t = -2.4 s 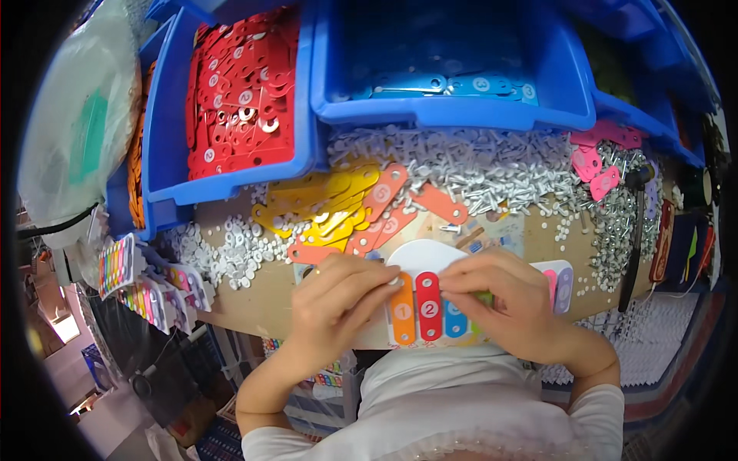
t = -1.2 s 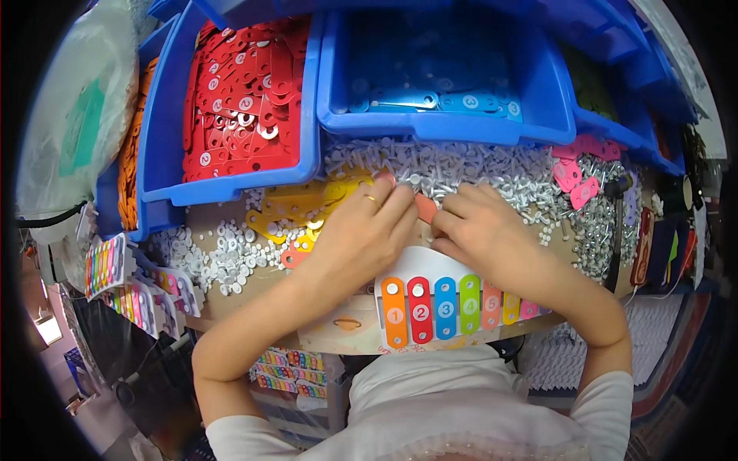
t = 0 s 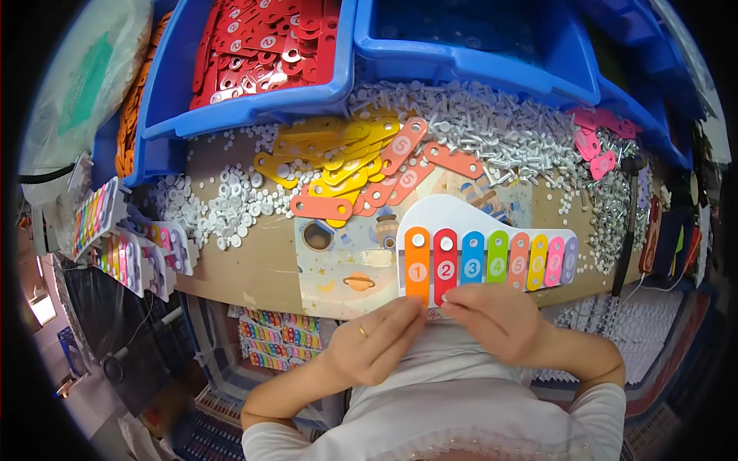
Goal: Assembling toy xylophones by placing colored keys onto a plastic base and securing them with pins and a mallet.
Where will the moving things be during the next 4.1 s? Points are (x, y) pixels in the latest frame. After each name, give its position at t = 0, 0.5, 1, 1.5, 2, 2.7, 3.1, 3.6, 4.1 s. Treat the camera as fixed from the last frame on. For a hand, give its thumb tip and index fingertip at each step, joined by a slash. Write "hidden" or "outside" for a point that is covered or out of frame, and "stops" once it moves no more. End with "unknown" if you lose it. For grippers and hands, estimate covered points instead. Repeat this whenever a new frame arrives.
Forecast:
white plastic pin: hidden hidden (528, 169) (503, 233) (501, 236) (498, 242) stops
left hand: (407, 320)/(418, 310) (400, 257)/(411, 231) (447, 180)/(455, 164) (454, 262)/(450, 248) (460, 251)/(464, 214) (486, 179)/(493, 166) (451, 309)/(468, 289) (454, 320)/(457, 295) (473, 172)/(477, 159)
right hand: (455, 320)/(447, 307) (491, 226)/(491, 206) (524, 193)/(526, 185) (504, 254)/(507, 240) (490, 272)/(490, 261) (552, 199)/(554, 184) (500, 301)/(504, 291) (495, 317)/(490, 311) (518, 184)/(516, 169)

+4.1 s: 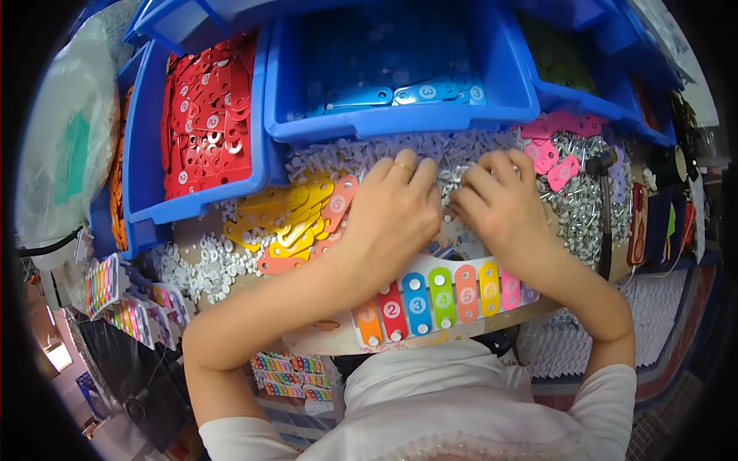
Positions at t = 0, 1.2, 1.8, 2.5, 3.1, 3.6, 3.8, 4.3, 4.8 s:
left hand: (416, 209)/(418, 196) (464, 300)/(483, 270) (433, 306)/(462, 269) (457, 286)/(475, 252) (457, 262)/(461, 252) (416, 301)/(423, 288) (397, 313)/(405, 300) (448, 334)/(453, 324) (456, 323)/(467, 294)
right hand: (466, 211)/(462, 197) (489, 283)/(495, 274) (490, 303)/(490, 281) (521, 207)/(526, 198) (546, 215)/(545, 204) (528, 208)/(527, 197) (540, 219)/(539, 207) (521, 291)/(517, 282) (495, 329)/(489, 318)

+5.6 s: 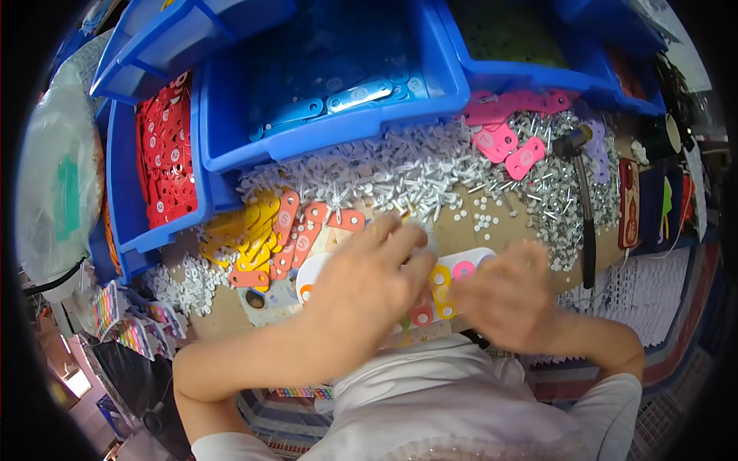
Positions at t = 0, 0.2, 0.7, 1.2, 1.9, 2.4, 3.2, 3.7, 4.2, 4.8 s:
small mallet with black handle: (585, 194) (585, 194) (585, 194) (585, 194) (585, 194) (585, 194) (585, 194) (585, 194) (581, 184) (628, 208)
white plastic pin: hidden hidden (497, 243) (497, 264) (487, 267) stops
left hand: (418, 291)/(432, 254) (436, 223)/(442, 210) (421, 260)/(448, 241) (449, 314)/(474, 278) (468, 279)/(449, 263) (448, 215)/(447, 203) (441, 211)/(455, 198) (454, 318)/(480, 294) (450, 332)/(468, 310) (316, 294)/(299, 256)
right hand: (471, 301)/(466, 288) (468, 209)/(470, 193) (507, 243)/(499, 227) (499, 269)/(502, 260) (481, 272)/(480, 254) (490, 222)/(490, 209) (511, 226)/(513, 211) (491, 300)/(497, 295) (574, 192)/(584, 167) (611, 229)/(619, 192)

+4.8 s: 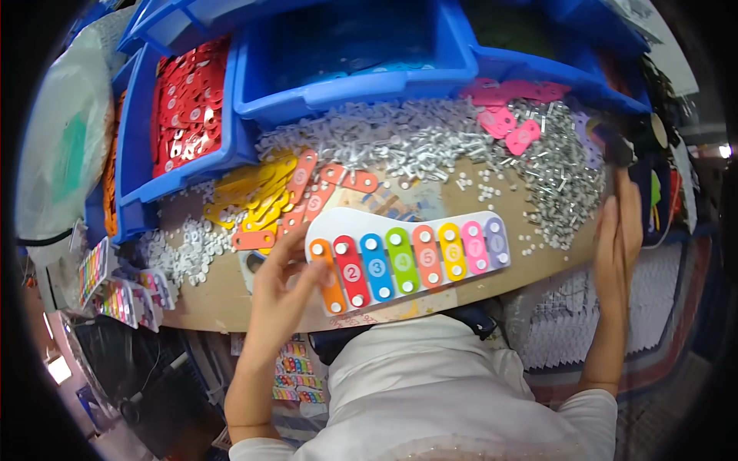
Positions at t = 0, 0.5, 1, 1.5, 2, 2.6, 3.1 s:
small mallet with black handle: (620, 182) (556, 288) (514, 299) (501, 273) (464, 282) (396, 279) (417, 328)
left hand: (324, 259)/(309, 224) (324, 237)/(314, 226) (326, 240)/(320, 227) (335, 249)/(330, 234) (341, 250)/(335, 236) (316, 239)/(336, 233) (346, 258)/(340, 227)
right hand: (606, 203)/(611, 169) (548, 309)/(548, 285) (512, 318)/(509, 296) (493, 301)/(496, 276) (450, 307)/(448, 278) (392, 310)/(393, 283) (421, 354)/(414, 328)

